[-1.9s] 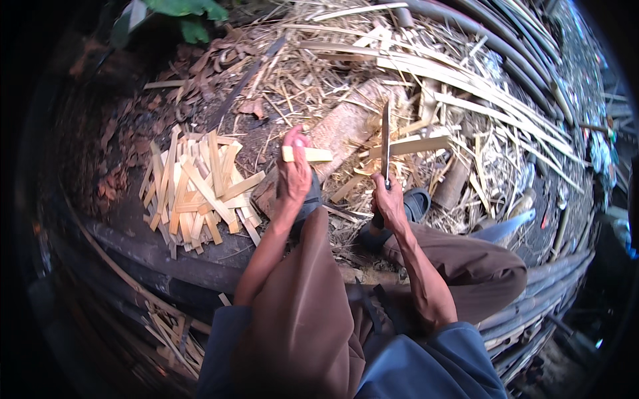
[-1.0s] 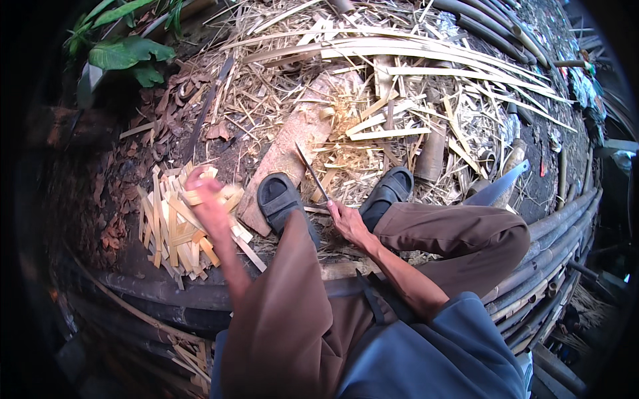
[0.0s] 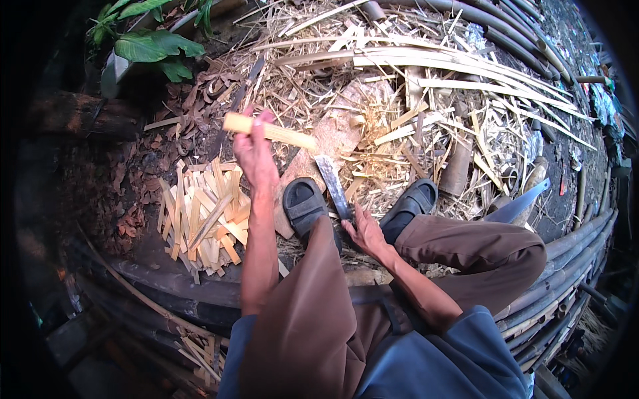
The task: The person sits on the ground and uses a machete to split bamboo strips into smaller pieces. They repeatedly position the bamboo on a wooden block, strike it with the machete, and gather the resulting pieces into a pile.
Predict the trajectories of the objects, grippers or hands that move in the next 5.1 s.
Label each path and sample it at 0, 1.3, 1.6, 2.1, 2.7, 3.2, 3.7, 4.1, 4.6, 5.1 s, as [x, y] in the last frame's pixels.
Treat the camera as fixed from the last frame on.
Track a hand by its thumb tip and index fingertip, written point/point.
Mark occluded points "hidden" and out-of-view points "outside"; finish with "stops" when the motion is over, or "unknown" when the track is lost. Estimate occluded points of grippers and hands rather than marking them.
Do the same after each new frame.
short pale bamboo slat: [270, 131] [291, 161] [290, 163] [213, 204] hidden hidden hidden hidden hidden hidden
dark thin bamboo bark strip: [419, 130] [419, 130] [419, 130] [419, 126] [437, 140] stops
left hand: [256, 119]/[255, 107] [276, 164]/[289, 169] [274, 165]/[276, 154] [218, 206]/[205, 196] [254, 213]/[248, 204] [271, 206]/[266, 197] [273, 208]/[270, 199] [267, 212]/[263, 203] [283, 207]/[281, 198] [288, 208]/[284, 198]
right hand: [345, 222]/[357, 200] [342, 200]/[348, 210] [346, 198]/[350, 215] [408, 144]/[409, 145] [451, 128]/[454, 132] [393, 134]/[396, 122] [474, 127]/[470, 128] [465, 151]/[465, 157] [467, 165]/[479, 179] [481, 148]/[487, 145]

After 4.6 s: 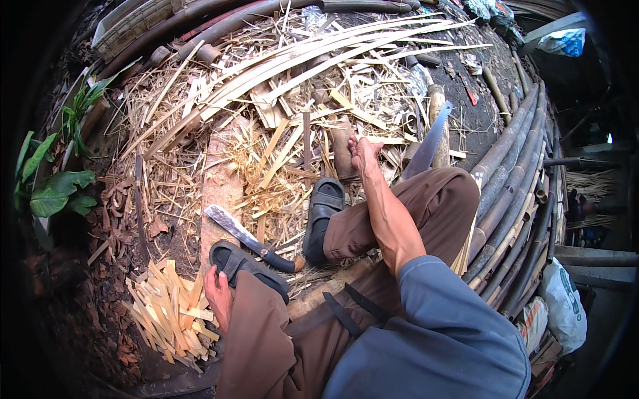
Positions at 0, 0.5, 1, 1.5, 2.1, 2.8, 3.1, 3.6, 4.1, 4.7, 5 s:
machete: [251, 241] [251, 241] [251, 241] [251, 241] [253, 235] [235, 185] [233, 190] [233, 193] [214, 198] [195, 195] [273, 180]
half-round bamboo section: [267, 106] [267, 106] [267, 102] [241, 130] [170, 238] [190, 199] [173, 208] [173, 210] [232, 225] [201, 218] [180, 221]
left hand: [220, 275]/[215, 267] [222, 274]/[215, 267] [220, 274]/[212, 266] [206, 200]/[229, 186] [156, 240]/[155, 233] [203, 210]/[192, 208] [168, 206]/[165, 207] [168, 209]/[166, 209] [199, 218]/[215, 208] [214, 226]/[203, 222] [157, 229]/[161, 222]
right hand: [359, 138]/[379, 142] [355, 118]/[362, 111] [267, 120]/[280, 117] [289, 121]/[291, 140] [284, 264]/[273, 236] [271, 233]/[271, 215] [263, 225]/[264, 219] [266, 226]/[265, 220] [251, 244]/[252, 211] [219, 221]/[219, 207] [288, 211]/[289, 205]

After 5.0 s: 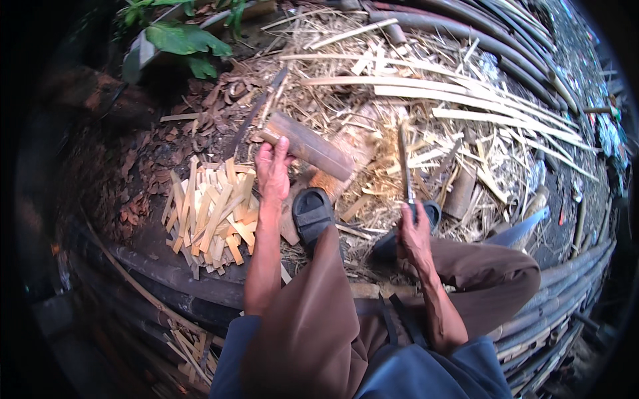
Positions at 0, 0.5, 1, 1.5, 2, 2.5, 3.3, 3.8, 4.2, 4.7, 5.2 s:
machete: [406, 175] [375, 157] [379, 165] [377, 153] [364, 123] [368, 183] [367, 183] [352, 127] [344, 132] [351, 127] [334, 133]
half-round bamboo section: [309, 147] [314, 135] [343, 168] [354, 178] [334, 140] [305, 125] [287, 132] [336, 131] [336, 138] [349, 127] [339, 131]
left hand: [283, 137]/[288, 135] [302, 123]/[298, 120] [316, 141]/[320, 135] [329, 158]/[342, 157] [344, 160]/[338, 151] [288, 125]/[294, 124] [265, 116]/[267, 115] [341, 153]/[337, 145] [342, 153]/[339, 145] [348, 156]/[344, 146] [337, 162]/[335, 142]
right hand: [401, 207]/[400, 203] [386, 205]/[389, 191] [374, 215]/[396, 187] [364, 207]/[385, 179] [364, 164]/[368, 155] [372, 217]/[375, 211] [374, 214]/[374, 211] [370, 182]/[367, 178] [363, 177]/[355, 183] [362, 185]/[368, 175] [356, 184]/[360, 179]

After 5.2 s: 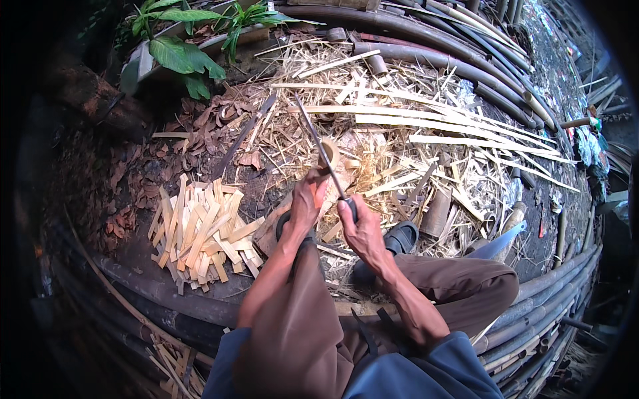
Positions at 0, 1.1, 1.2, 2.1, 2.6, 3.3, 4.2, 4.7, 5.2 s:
machete: [323, 158] [358, 172] [351, 169] [308, 185] [312, 149] [291, 198] [346, 198] [330, 180] [301, 176]
half-round bamboo section: [327, 157] [361, 154] [361, 154] [361, 154] [361, 154] [361, 154] [366, 153] [375, 149] [375, 149]
narrow bamboo piece with dark bark: hidden [275, 146] [288, 158] [319, 185] [326, 217] [305, 186] [297, 189] [304, 198] [305, 195]
left hand: [325, 186]/[323, 167] [291, 150]/[294, 145] [297, 173]/[302, 171] [310, 198]/[320, 196] [310, 206]/[330, 209] [308, 215]/[308, 207] [299, 196]/[290, 179] [306, 195]/[306, 191] [313, 218]/[313, 208]
right hand: [341, 204]/[345, 200] [365, 214]/[371, 210] [367, 209]/[371, 198] [349, 207]/[355, 200] [352, 176]/[357, 173] [344, 197]/[352, 192] [353, 228]/[356, 231] [356, 210]/[363, 205] [346, 195]/[349, 191]

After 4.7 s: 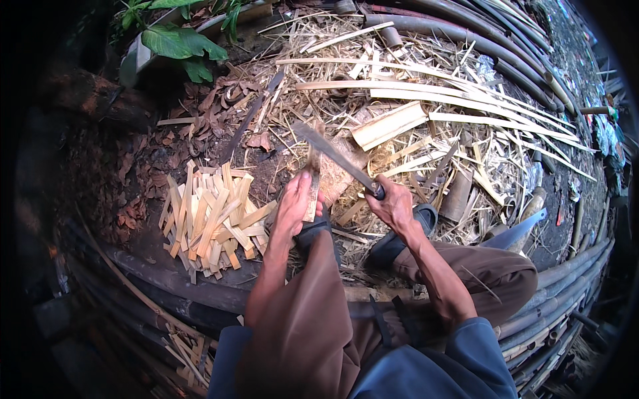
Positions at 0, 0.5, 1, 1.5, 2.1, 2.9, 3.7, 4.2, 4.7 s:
machete: [339, 160] [308, 156] [311, 174] [324, 128] [298, 181] [305, 178] [409, 144] [359, 157] [356, 159]
narrow bamboo piece with dark bark: [313, 182] [312, 179] [318, 160] [309, 194] [308, 165] [311, 161] [282, 135] [315, 158] [341, 175]
left hand: [314, 178]/[314, 173] [322, 205]/[322, 193] [327, 203]/[325, 189] [306, 196]/[327, 190] [316, 192]/[316, 194] [314, 195]/[314, 190] [293, 135]/[292, 126] [317, 153]/[309, 139] [349, 178]/[344, 167]
right hand: [369, 192]/[376, 187] [358, 176]/[361, 171] [365, 180]/[369, 173] [353, 166]/[354, 156] [348, 184]/[354, 180] [358, 188]/[361, 183] [400, 186]/[398, 190] [362, 209]/[366, 190] [369, 190]/[354, 189]

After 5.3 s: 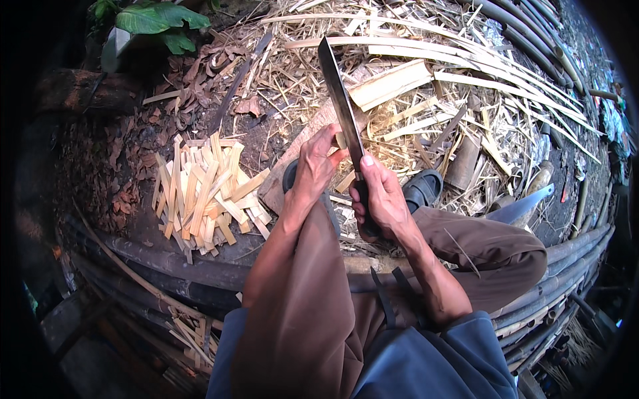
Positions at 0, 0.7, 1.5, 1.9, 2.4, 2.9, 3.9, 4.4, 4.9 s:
machete: [349, 125] [342, 110] [311, 132] [340, 146] [348, 123] [345, 123] [334, 116] [340, 112] [330, 104]
narrow bamboo piece with dark bark: [340, 141] [342, 138] [319, 157] [300, 143] [327, 144] [341, 144] [340, 144] [343, 141] [332, 131]
left hand: [348, 151]/[346, 131] [349, 149]/[347, 128] [309, 150]/[314, 158] [263, 142]/[269, 131] [337, 144]/[331, 132] [345, 153]/[345, 132] [343, 150]/[345, 130] [353, 164]/[329, 121] [319, 168]/[301, 145]
right hand: [365, 157]/[345, 162] [359, 163]/[354, 141] [339, 179]/[341, 177] [352, 180]/[350, 176] [368, 165]/[354, 148] [364, 164]/[353, 177] [358, 170]/[352, 149] [361, 169]/[356, 147] [359, 171]/[361, 146]

